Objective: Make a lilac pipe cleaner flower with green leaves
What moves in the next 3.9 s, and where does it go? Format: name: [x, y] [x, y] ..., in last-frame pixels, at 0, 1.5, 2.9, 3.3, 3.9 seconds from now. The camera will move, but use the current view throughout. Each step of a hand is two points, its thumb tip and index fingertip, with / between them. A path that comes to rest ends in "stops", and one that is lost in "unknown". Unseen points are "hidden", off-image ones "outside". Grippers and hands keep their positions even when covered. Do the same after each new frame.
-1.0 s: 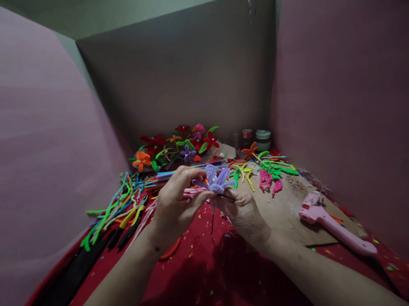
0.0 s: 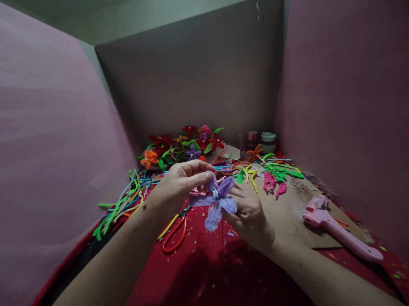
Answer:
lilac pipe cleaner flower on a thin stem: [216, 199] [219, 188] [220, 193] [221, 187] [231, 182]
left hand: [214, 173]/[214, 173] [221, 215]/[232, 201] [220, 206]/[219, 171] [204, 192]/[198, 165] [222, 196]/[224, 201]
right hand: [220, 203]/[223, 217] [222, 201]/[227, 217] [222, 202]/[225, 217] [221, 194]/[221, 202] [224, 188]/[219, 182]

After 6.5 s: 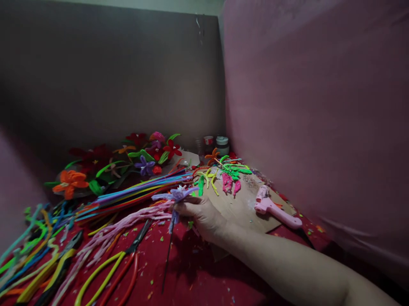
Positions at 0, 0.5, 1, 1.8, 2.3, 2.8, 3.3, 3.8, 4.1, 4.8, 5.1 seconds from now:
lilac pipe cleaner flower on a thin stem: [178, 197] [184, 194] [187, 187] [180, 195] [177, 197] [176, 207] [174, 207] [177, 204] [176, 204] [175, 206] [182, 195]
right hand: [177, 207]/[176, 208] [178, 205]/[178, 208] [184, 197]/[183, 196] [178, 204]/[172, 206] [177, 207]/[175, 219] [176, 214]/[172, 213] [175, 220]/[167, 218] [180, 213]/[173, 216] [179, 213]/[172, 216] [179, 214]/[169, 213] [179, 204]/[176, 208]

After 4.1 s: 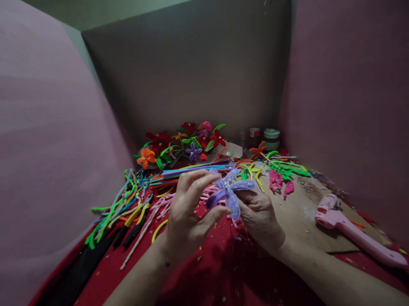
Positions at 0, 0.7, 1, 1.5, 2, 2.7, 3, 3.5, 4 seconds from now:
lilac pipe cleaner flower on a thin stem: [228, 187] [227, 189] [232, 180] [229, 183] [227, 179] [244, 151] [242, 160] [220, 194] [219, 199]
left hand: [229, 210]/[223, 181] [239, 221]/[223, 165] [224, 203]/[203, 159] [229, 199]/[224, 186] [227, 190]/[227, 199] [214, 182]/[220, 187] [207, 180]/[211, 185] [215, 193]/[217, 197] [225, 204]/[225, 212]
right hand: [228, 196]/[221, 197] [228, 197]/[219, 194] [230, 187]/[226, 190] [229, 188]/[222, 184] [225, 186]/[220, 182] [239, 164]/[235, 165] [238, 167]/[233, 171] [221, 205]/[213, 203] [221, 208]/[212, 210]

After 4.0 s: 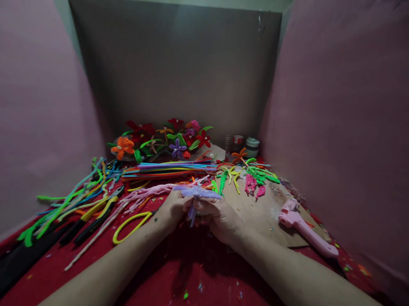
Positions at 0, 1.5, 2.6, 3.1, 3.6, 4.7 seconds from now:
lilac pipe cleaner flower on a thin stem: [196, 195] [209, 184] stops
left hand: [201, 200]/[200, 209] [201, 199]/[201, 204] [206, 192]/[204, 203] [203, 199]/[204, 204] [207, 192]/[200, 203] [203, 201]/[205, 207]
right hand: [196, 202]/[187, 205] [203, 189]/[196, 191] [205, 189]/[197, 187] [204, 190]/[196, 187] [205, 187]/[195, 190] [204, 189]/[199, 190]

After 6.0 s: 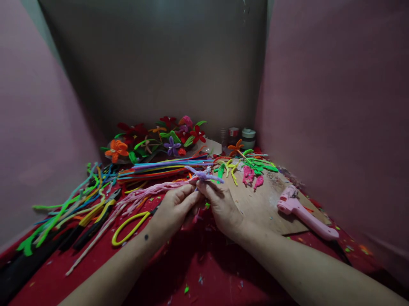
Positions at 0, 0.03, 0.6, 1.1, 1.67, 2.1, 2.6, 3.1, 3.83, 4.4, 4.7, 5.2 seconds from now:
left hand: [203, 193]/[197, 207] [204, 194]/[198, 207] [202, 189]/[196, 204] [199, 190]/[197, 197] [202, 191]/[203, 196] [197, 195]/[200, 196] [197, 186]/[197, 200] [198, 195]/[201, 194] [199, 188]/[197, 201] [199, 188]/[201, 199] [199, 189]/[202, 200] [199, 193]/[204, 197]

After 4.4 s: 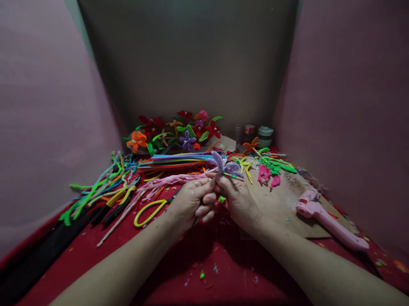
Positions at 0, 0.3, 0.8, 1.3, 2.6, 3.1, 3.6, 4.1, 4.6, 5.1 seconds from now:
right hand: [218, 175]/[206, 174] [217, 176]/[205, 173] [215, 177]/[206, 178] [217, 176]/[207, 176] [216, 177]/[209, 185] [217, 177]/[214, 174] [215, 177]/[207, 177] [216, 177]/[208, 177] [216, 177]/[210, 176] [216, 178]/[210, 173]

